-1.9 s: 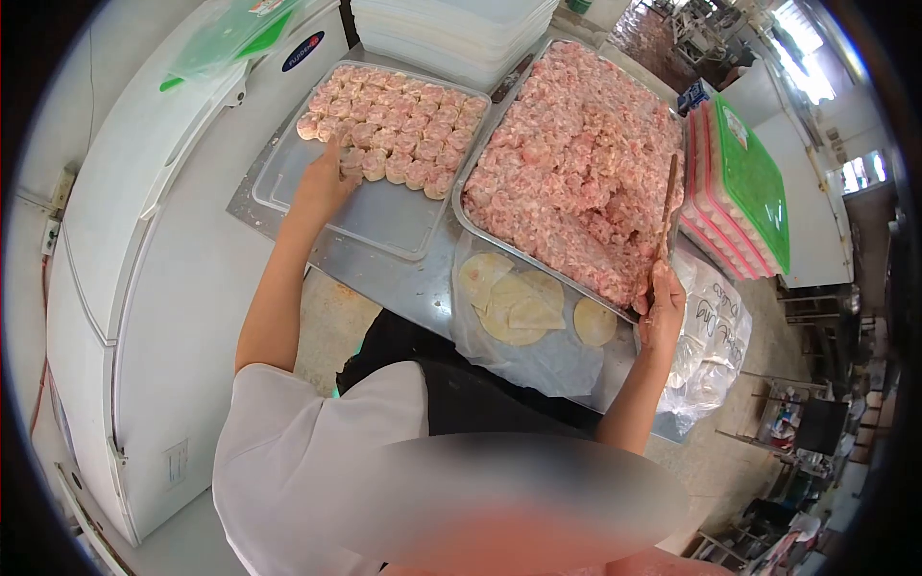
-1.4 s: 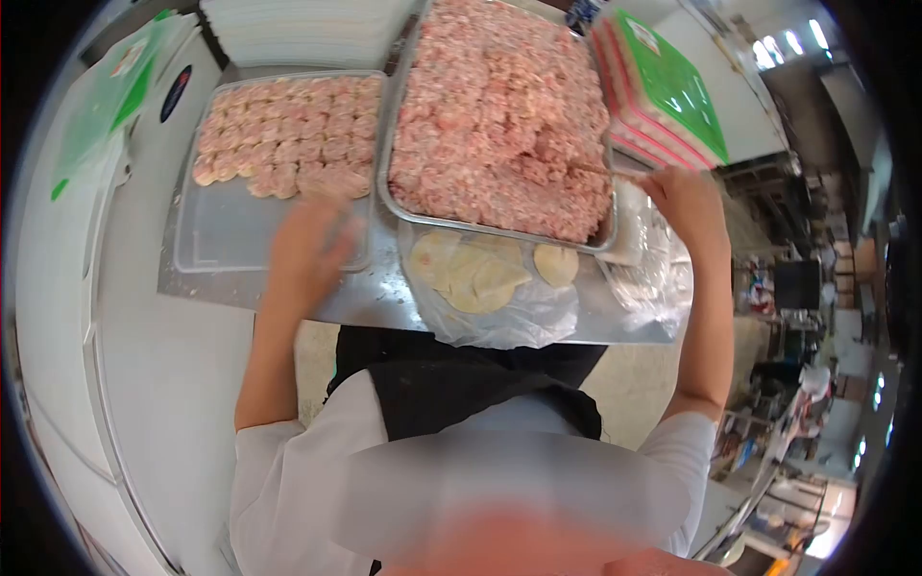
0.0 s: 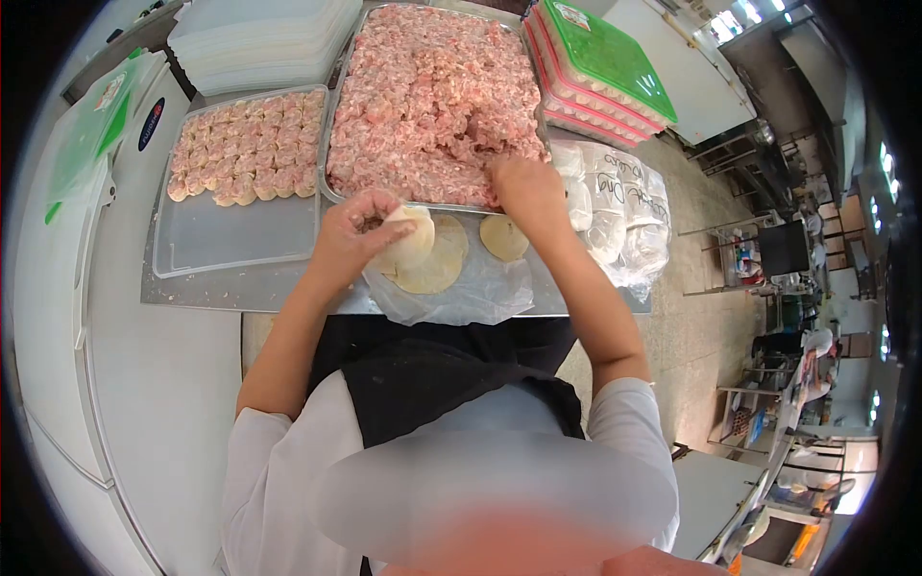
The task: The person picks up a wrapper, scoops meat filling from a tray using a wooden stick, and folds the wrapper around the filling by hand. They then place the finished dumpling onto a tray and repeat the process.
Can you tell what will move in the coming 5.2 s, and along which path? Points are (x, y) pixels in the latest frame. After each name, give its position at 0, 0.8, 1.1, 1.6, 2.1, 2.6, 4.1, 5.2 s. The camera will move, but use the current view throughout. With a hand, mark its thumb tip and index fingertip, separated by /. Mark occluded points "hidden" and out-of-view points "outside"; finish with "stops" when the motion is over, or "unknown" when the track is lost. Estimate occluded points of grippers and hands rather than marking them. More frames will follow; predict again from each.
wooden stick: (484, 158) (473, 116) (473, 133) (477, 133) (461, 134) (501, 178) (437, 148) (517, 145)
round dumpling wrapper: (409, 236) (428, 117) (407, 112) (413, 105) (427, 114) (431, 143) (390, 136) (207, 202)
left hand: (401, 230)/(401, 215) (373, 73)/(433, 74) (351, 78)/(411, 72) (374, 64)/(413, 63) (453, 153)/(466, 116) (457, 181)/(442, 149) (415, 162)/(409, 128) (213, 211)/(199, 170)
right hand: (502, 172)/(508, 177) (492, 139)/(490, 161) (518, 169)/(524, 152) (526, 159)/(520, 139) (513, 180)/(512, 169) (546, 210)/(549, 205) (498, 186)/(496, 163) (547, 164)/(540, 153)

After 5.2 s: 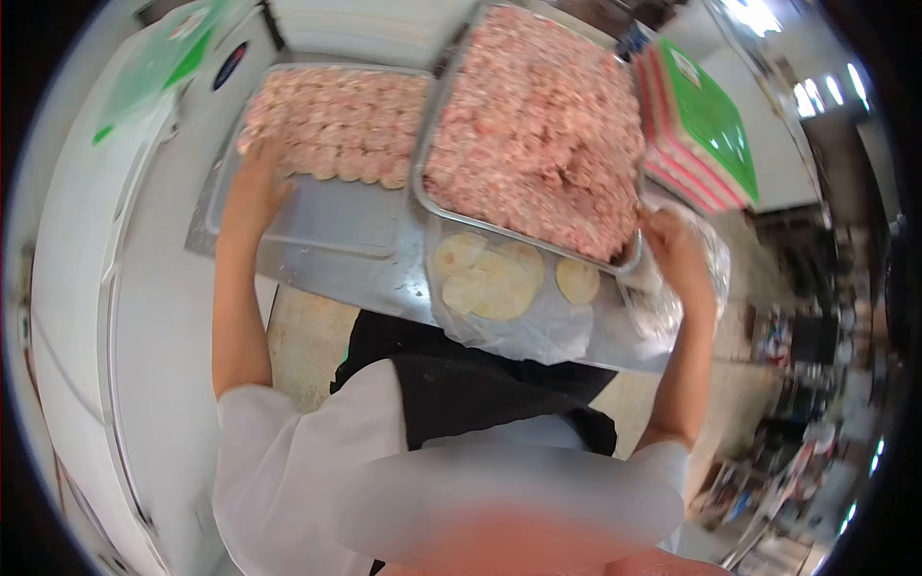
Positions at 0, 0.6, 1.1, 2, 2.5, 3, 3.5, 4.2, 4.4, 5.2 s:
wooden stick: (619, 199) (598, 226) (576, 203) (575, 176) (606, 198) (601, 203) (567, 209) (580, 187) (595, 200) (634, 186)
round dumpling wrapper: hidden (503, 276) (498, 257) (466, 227) (510, 158) (516, 130) (463, 131) (529, 137) (521, 144) (572, 160)
left hand: (286, 178)/(280, 131) (499, 295)/(506, 286) (496, 248)/(503, 236) (462, 211)/(471, 199) (491, 135)/(510, 129) (466, 91)/(519, 96) (407, 98)/(462, 91) (495, 94)/(535, 97) (490, 105)/(525, 107) (574, 151)/(577, 113)
right hand: (643, 226)/(639, 213) (628, 254)/(628, 259) (604, 231)/(604, 233) (596, 189)/(605, 194) (622, 221)/(618, 222) (642, 242)/(642, 230) (591, 220)/(593, 230) (617, 242)/(621, 227) (607, 231)/(612, 220) (662, 238)/(652, 247)

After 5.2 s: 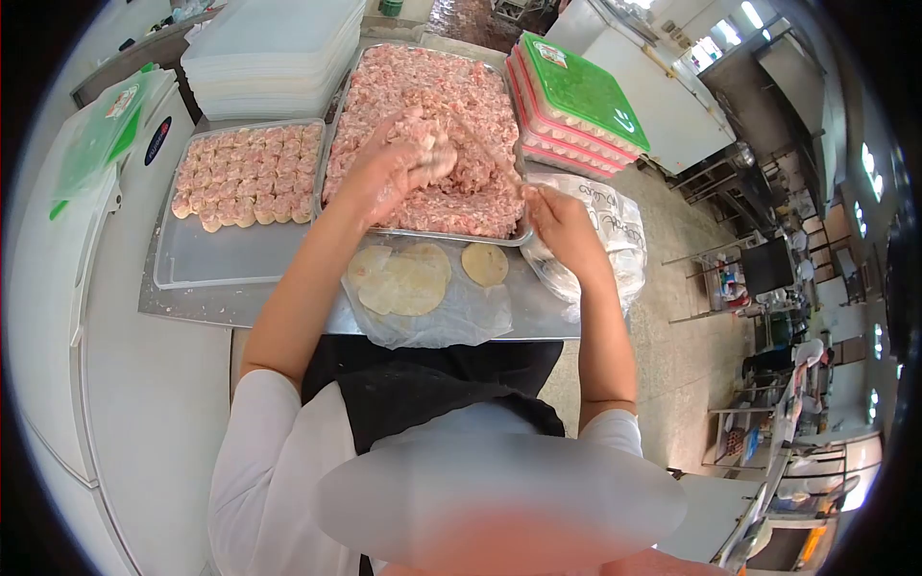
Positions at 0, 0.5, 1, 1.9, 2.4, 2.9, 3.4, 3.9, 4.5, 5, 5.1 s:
wooden stick: (490, 156) (450, 199) (496, 201) (494, 176) (450, 194) (453, 193) (442, 169) (519, 159) (513, 155) (468, 216) (494, 190)
round dumpling wrapper: (428, 150) (417, 185) (415, 174) (407, 166) (411, 176) (410, 175) (402, 150) (167, 213) (195, 217) (190, 204) (190, 204)
left hand: (423, 140)/(427, 114) (429, 213)/(435, 190) (424, 206)/(423, 145) (426, 197)/(433, 138) (421, 204)/(416, 173) (424, 204)/(417, 175) (420, 181)/(420, 141) (182, 223)/(165, 185) (200, 225)/(182, 177) (401, 264)/(410, 247) (430, 250)/(442, 233)
right hand: (525, 189)/(525, 203) (490, 223)/(485, 206) (536, 231)/(539, 221) (537, 215)/(538, 207) (489, 220)/(487, 206) (502, 219)/(500, 205) (492, 201)/(492, 187) (526, 181)/(510, 176) (516, 185)/(506, 176) (517, 228)/(517, 231) (541, 206)/(547, 215)

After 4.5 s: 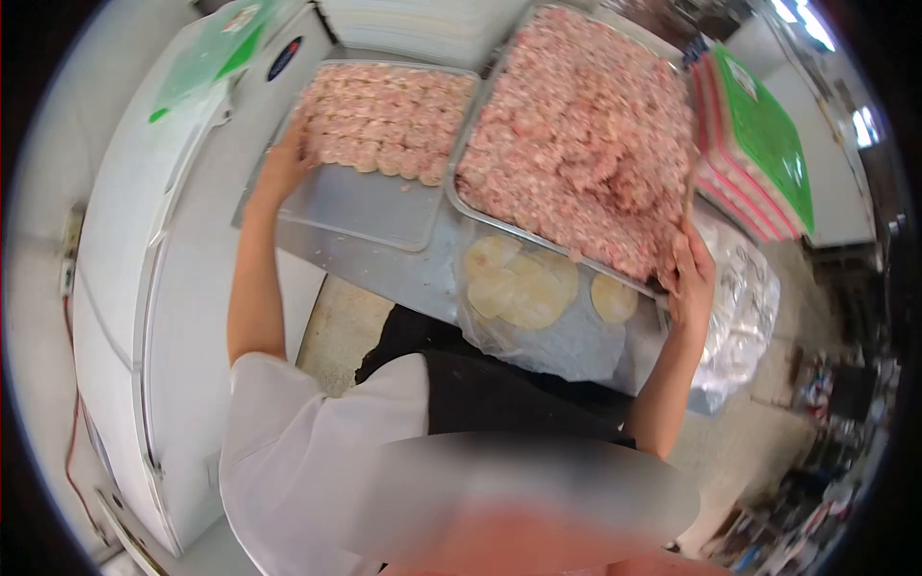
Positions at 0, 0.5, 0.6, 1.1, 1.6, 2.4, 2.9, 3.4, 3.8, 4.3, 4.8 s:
wooden stick: (689, 194) (619, 252) (656, 230) (637, 238) (622, 237) (650, 216) (615, 191) (602, 195) (649, 231) (590, 194) (647, 250)
round dumpling wrapper: hidden hidden hidden hidden (543, 297) (558, 239) (552, 143) (547, 141) (581, 181) (549, 164) (571, 191)
left hand: (314, 158)/(299, 105) (525, 284)/(542, 270) (563, 277)/(584, 263) (583, 180)/(599, 161) (533, 309)/(554, 298) (563, 219)/(571, 212) (504, 82)/(573, 98) (522, 68)/(571, 89) (597, 207)/(624, 139) (567, 202)/(566, 144) (572, 231)/(590, 191)
right hand: (680, 234)/(672, 214) (664, 290)/(663, 289) (699, 272)/(699, 281) (658, 268)/(659, 271) (634, 261)/(638, 268) (665, 239)/(661, 238) (644, 246)/(653, 233) (652, 259)/(652, 234) (679, 302)/(675, 283) (639, 257)/(640, 232) (656, 306)/(660, 283)

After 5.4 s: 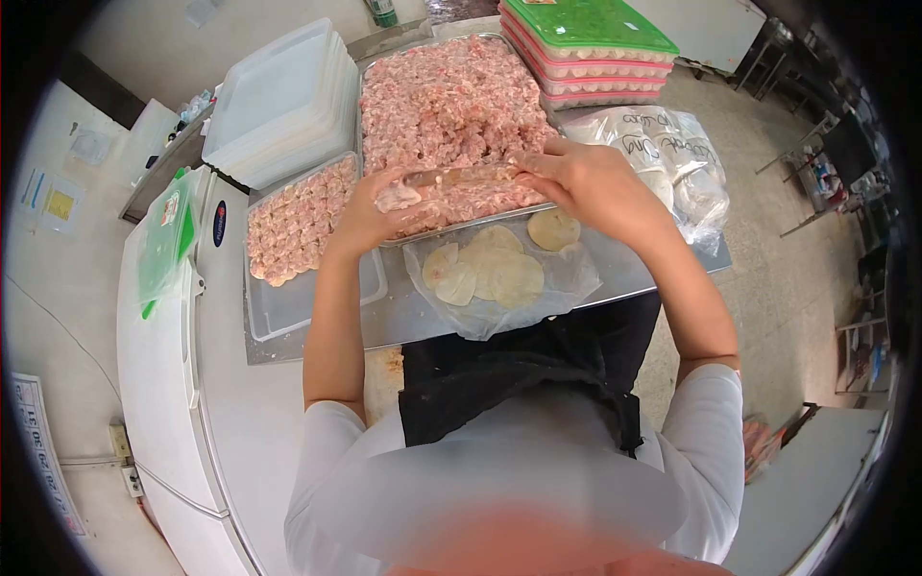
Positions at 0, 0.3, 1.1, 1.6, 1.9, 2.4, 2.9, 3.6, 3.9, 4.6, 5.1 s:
wooden stick: (461, 174) (428, 167) (509, 128) (517, 122) (525, 152) (501, 165) (466, 184) (477, 149) (476, 151) (452, 149) (489, 141)
round dumpling wrapper: (396, 196) (389, 197) (250, 292) (256, 283) hidden hidden hidden hidden hidden hidden hidden
round dumpling wrapper: hidden hidden (511, 280) (511, 280) (511, 280) (511, 279) (479, 256) (448, 141) (428, 153) (409, 158) (421, 163)
left hand: (426, 211)/(416, 183) (415, 206)/(403, 177) (260, 294)/(231, 274) (263, 298)/(249, 279) (267, 292)/(250, 271) (507, 294)/(515, 271) (467, 251)/(471, 236) (396, 125)/(439, 108) (370, 142)/(422, 125) (433, 161)/(407, 102) (448, 170)/(431, 160)
right hand: (526, 190)/(516, 169) (504, 184)/(496, 163) (543, 164)/(533, 155) (548, 168)/(537, 159) (551, 164)/(543, 153) (527, 165)/(537, 164) (490, 188)/(502, 189) (500, 164)/(501, 173) (530, 180)/(530, 167) (509, 162)/(515, 168) (533, 168)/(524, 150)

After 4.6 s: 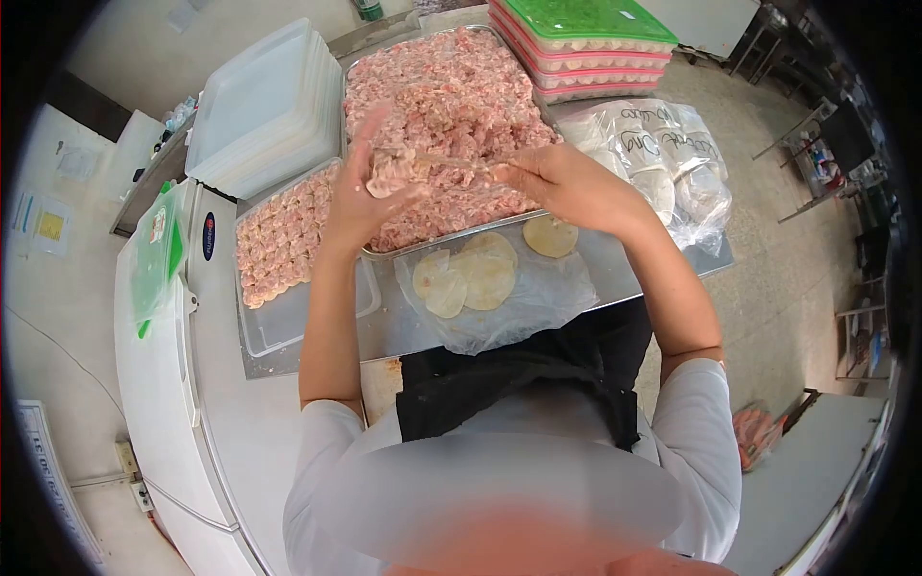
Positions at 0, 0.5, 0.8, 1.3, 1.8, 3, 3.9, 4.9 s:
wooden stick: (439, 161) (480, 149) (522, 175) (433, 177) (449, 173) (480, 131) (489, 169) (471, 150)
round dumpling wrapper: (393, 171) (408, 172) (395, 179) (389, 188) (358, 197) (325, 255) stops
round dumpling wrapper: hidden hidden hidden hidden hidden (477, 284) (475, 284) (423, 156)
left hand: (420, 174)/(387, 111) (437, 179)/(418, 168) (420, 198)/(400, 161) (421, 203)/(406, 183) (390, 212)/(376, 185) (327, 274)/(304, 229) (478, 278)/(483, 273) (350, 142)/(402, 110)
right hand: (502, 174)/(509, 178) (527, 176)/(518, 156) (563, 185)/(560, 177) (499, 192)/(496, 175) (500, 190)/(488, 174) (515, 169)/(508, 175) (521, 171)/(532, 172) (493, 162)/(497, 175)

